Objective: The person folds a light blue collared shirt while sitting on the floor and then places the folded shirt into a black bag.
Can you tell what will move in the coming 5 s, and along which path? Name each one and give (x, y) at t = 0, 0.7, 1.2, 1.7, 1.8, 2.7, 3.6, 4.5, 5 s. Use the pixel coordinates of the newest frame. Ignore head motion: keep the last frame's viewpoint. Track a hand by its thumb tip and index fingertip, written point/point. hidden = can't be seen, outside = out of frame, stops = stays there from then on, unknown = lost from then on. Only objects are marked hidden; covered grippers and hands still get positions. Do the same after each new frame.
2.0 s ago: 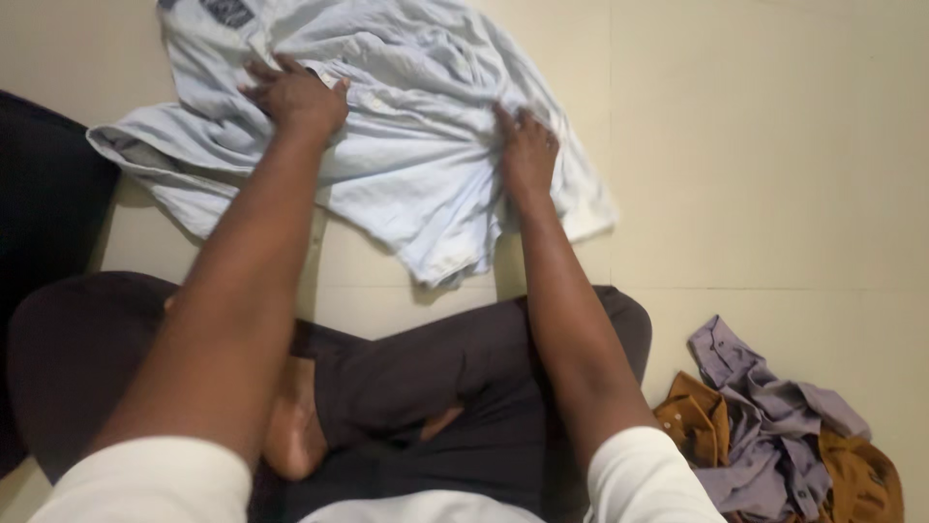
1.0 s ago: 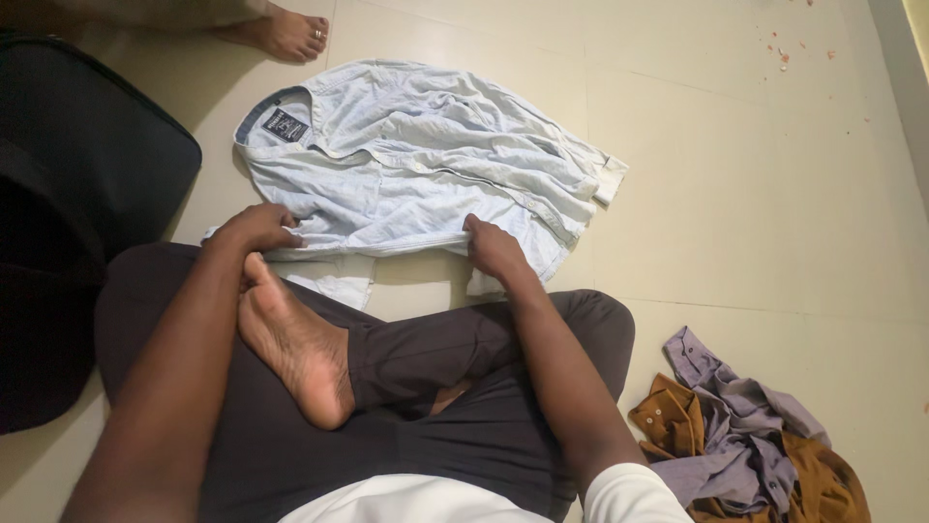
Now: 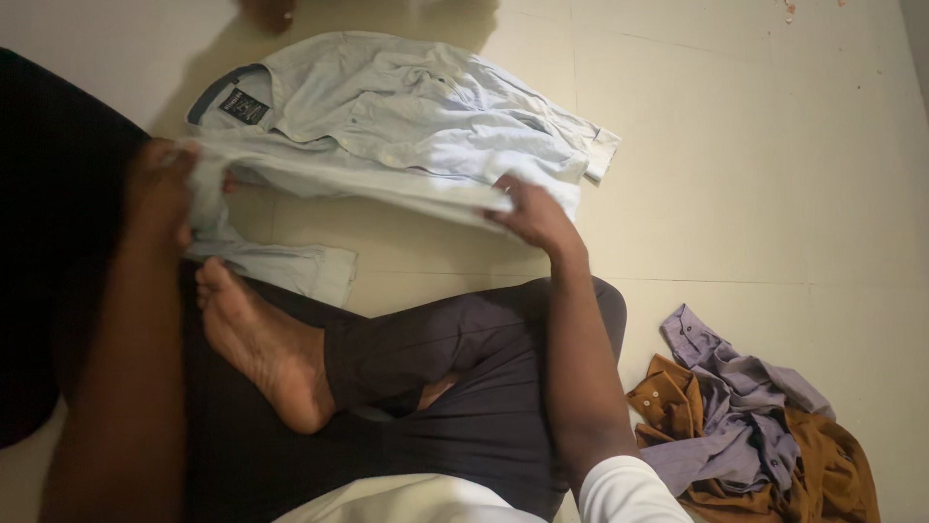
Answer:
light blue collared shirt: (399, 138) (410, 145) (377, 148) (390, 139) (393, 139) (400, 159) (404, 161) (394, 154) (406, 130)
left hand: (194, 151)/(190, 152) (283, 66)/(248, 37) (361, 233)/(338, 229) (384, 257)/(389, 216) (398, 255)/(416, 225) (291, 229)/(259, 186) (300, 174)/(289, 159) (283, 152)/(282, 120) (288, 114)/(272, 68)
right hand: (488, 215)/(504, 190) (617, 120)/(567, 115) (464, 196)/(473, 184) (513, 163)/(523, 149) (506, 182)/(522, 149) (521, 193)/(535, 169) (488, 217)/(506, 210) (502, 155)/(518, 128) (542, 119)/(558, 100)

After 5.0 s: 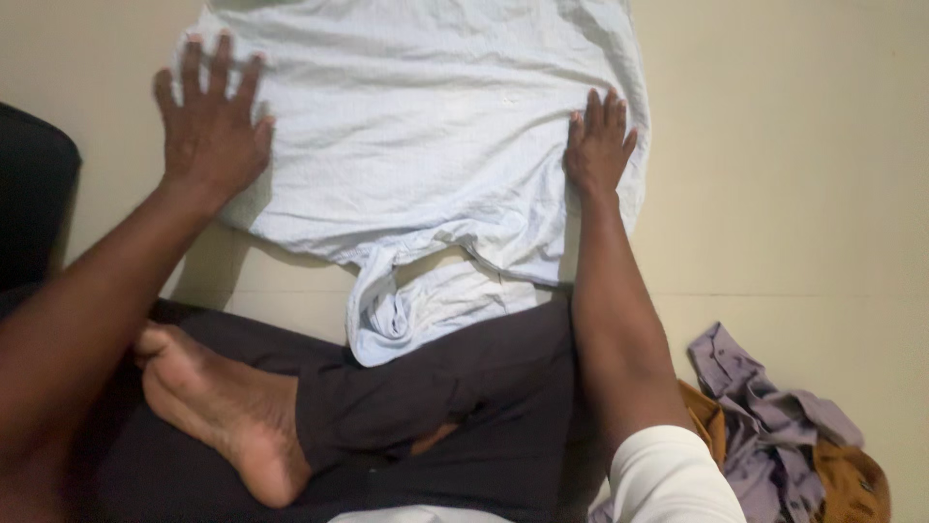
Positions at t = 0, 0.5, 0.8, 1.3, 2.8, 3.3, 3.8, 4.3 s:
light blue collared shirt: (414, 131) (429, 138) (453, 144) (431, 166) (402, 154) (397, 142) (409, 135) (410, 141)
left hand: (268, 124)/(246, 66) (267, 196)/(216, 197) (280, 206)/(273, 198) (247, 184)/(194, 149) (265, 208)/(212, 178) (326, 211)/(282, 143) (333, 120)/(286, 64) (339, 121)/(295, 63)
right hand: (576, 119)/(598, 96) (373, 325)/(383, 313) (423, 278)/(415, 257) (511, 248)/(515, 248) (634, 224)/(650, 229) (635, 141)/(663, 125) (606, 118)/(629, 95) (539, 52)/(554, 17)

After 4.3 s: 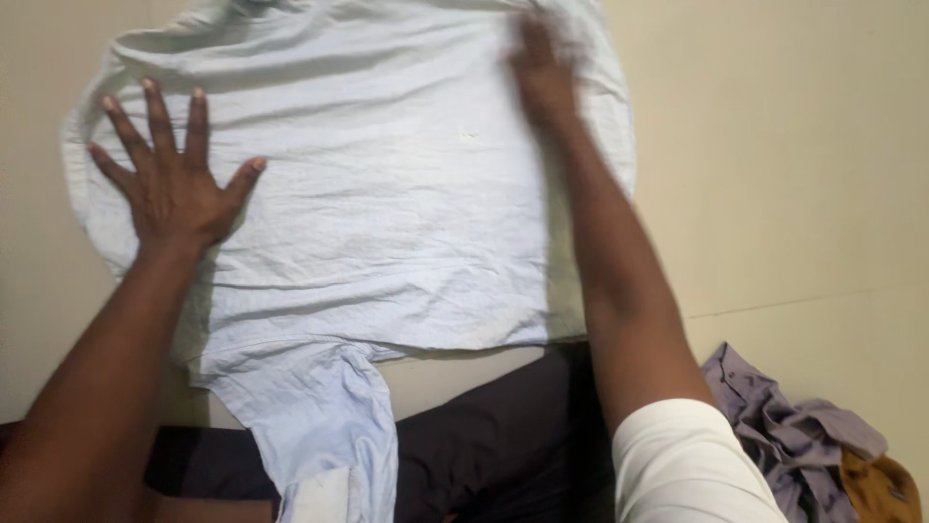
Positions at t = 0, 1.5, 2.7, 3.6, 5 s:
light blue collared shirt: (363, 167) (366, 183) (367, 186) (372, 177) (404, 199)
right hand: (506, 53)/(521, 9) (427, 183)/(426, 132) (558, 116)/(571, 77) (477, 232)/(490, 203) (508, 318)/(512, 298)

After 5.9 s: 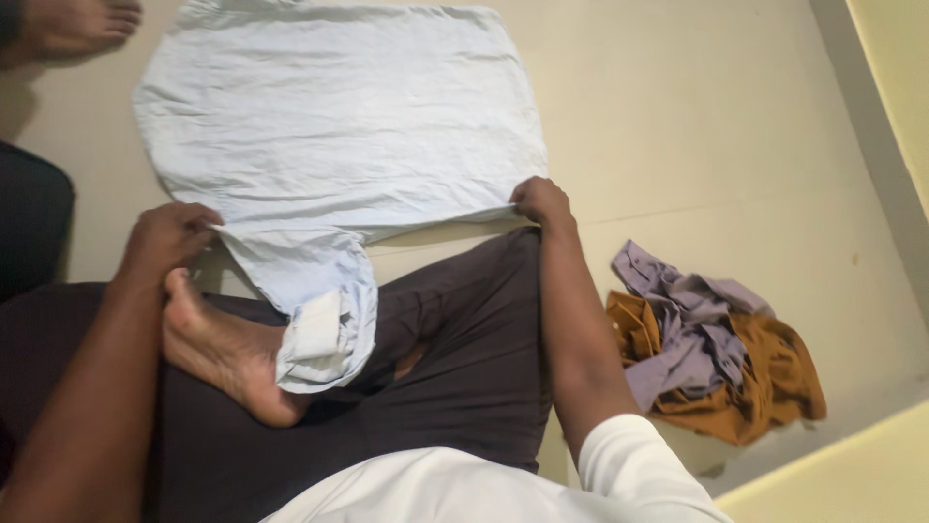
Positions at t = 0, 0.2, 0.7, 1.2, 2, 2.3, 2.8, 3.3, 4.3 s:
light blue collared shirt: (341, 123) (337, 119) (344, 115) (339, 124) (317, 114) (334, 117) (305, 114) (317, 98) (320, 106)
left hand: (208, 238)/(214, 220) (206, 229)/(209, 215) (209, 236)/(216, 208) (189, 214)/(199, 202) (207, 172)/(212, 162) (216, 167)/(219, 176) (173, 172)/(177, 205) (120, 129)/(152, 167) (191, 201)/(172, 191)
right hand: (523, 212)/(514, 206) (533, 207)/(526, 203) (546, 187)/(535, 184) (547, 189)/(540, 185) (343, 309)/(312, 288) (462, 43)/(472, 15) (527, 134)/(531, 134) (516, 139)/(527, 138) (517, 131)/(525, 133)

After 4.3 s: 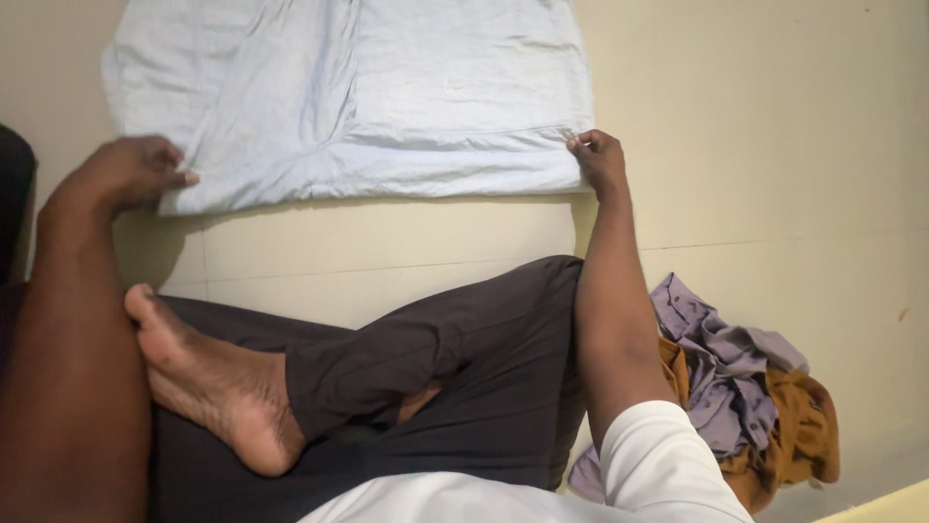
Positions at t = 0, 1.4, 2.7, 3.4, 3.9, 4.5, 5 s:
light blue collared shirt: (356, 87) (357, 80) (379, 99) (407, 101) (396, 93) (404, 99) (423, 103)
left hand: (196, 181)/(176, 164) (301, 182)/(294, 128) (222, 209)/(198, 195) (256, 92)/(222, 82) outside (480, 66)/(495, 13) (293, 144)/(278, 114)
right hand: (570, 143)/(577, 147) (471, 160)/(483, 113) (478, 202)/(496, 184) (458, 174)/(473, 168) (462, 162)/(473, 155) (606, 75)/(554, 87) (539, 132)/(554, 112)

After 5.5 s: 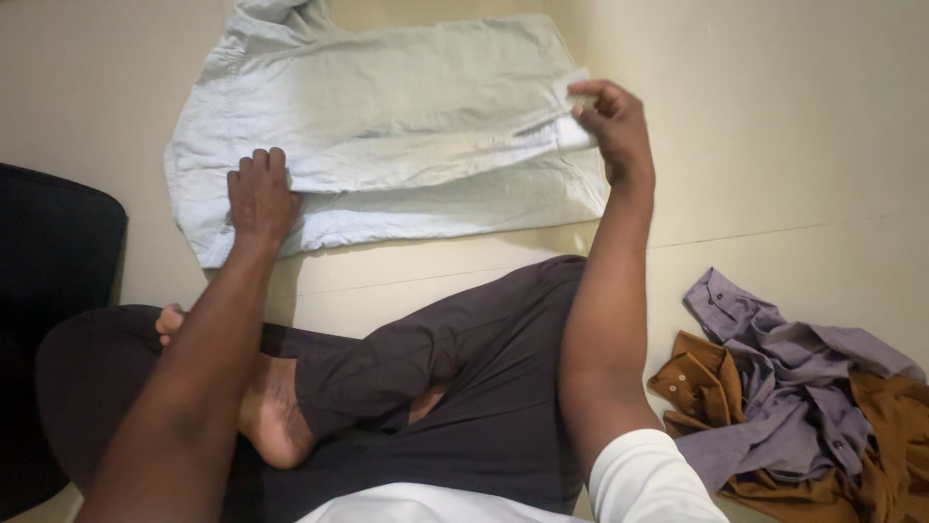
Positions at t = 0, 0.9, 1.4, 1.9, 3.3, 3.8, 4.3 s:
light blue collared shirt: (385, 134) (373, 129) (384, 131) (367, 146) (377, 160) (360, 162) (351, 156)
left hand: (287, 193)/(280, 167) (362, 155)/(345, 133) (443, 176)/(420, 134) (285, 207)/(239, 183) (357, 218)/(315, 177) (371, 218)/(333, 174) (379, 201)/(343, 159)
right hand: (571, 116)/(570, 93) (581, 158)/(591, 137) (510, 205)/(526, 182) (501, 214)/(517, 184) (503, 203)/(517, 195) (495, 172)/(508, 164) (504, 54)/(507, 49)

